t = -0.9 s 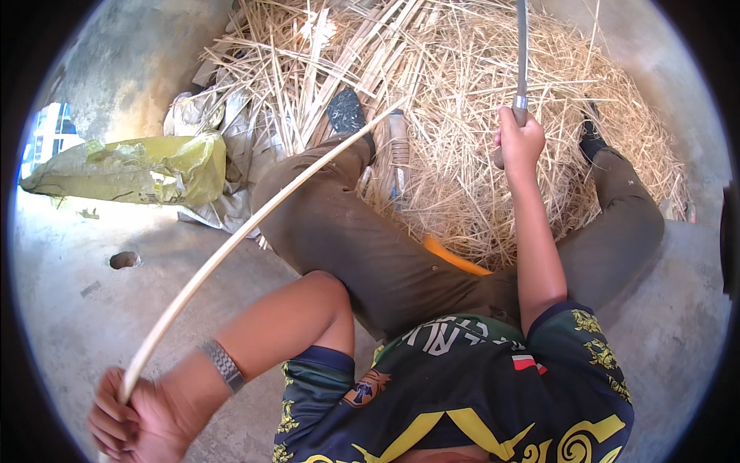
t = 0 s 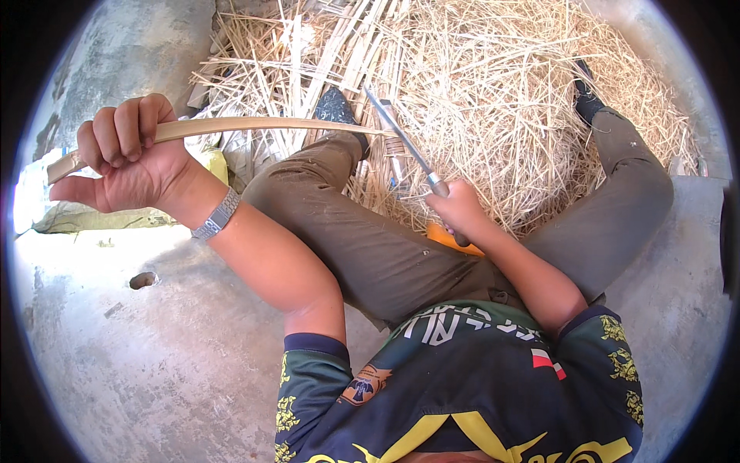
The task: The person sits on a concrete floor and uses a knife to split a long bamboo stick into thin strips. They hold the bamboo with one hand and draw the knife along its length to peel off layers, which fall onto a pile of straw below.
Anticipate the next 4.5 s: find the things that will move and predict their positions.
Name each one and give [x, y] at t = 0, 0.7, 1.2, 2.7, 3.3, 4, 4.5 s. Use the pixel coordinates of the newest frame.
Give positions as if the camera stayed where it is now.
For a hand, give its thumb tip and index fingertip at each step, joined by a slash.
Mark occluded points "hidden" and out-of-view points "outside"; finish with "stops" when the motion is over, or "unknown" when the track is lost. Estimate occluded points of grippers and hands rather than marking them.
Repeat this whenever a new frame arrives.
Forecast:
long bamboo strip: [225, 124] [232, 121] [234, 115] [225, 121] [223, 239] [231, 241] [229, 211]
long knife with dark handle: [414, 156] [414, 164] [415, 165] [423, 161] [375, 157] [424, 126] [417, 97]
left hand: [55, 219]/[102, 176] [53, 209]/[105, 168] [51, 187]/[103, 152] [55, 186]/[104, 155] [111, 462]/[121, 419] outside/[161, 459] outside/[156, 452]
right hand: [432, 199]/[441, 208] [430, 201]/[438, 207] [429, 201]/[437, 207] [443, 196]/[451, 202] [427, 187]/[435, 187] [451, 159]/[455, 163] [444, 162]/[451, 170]

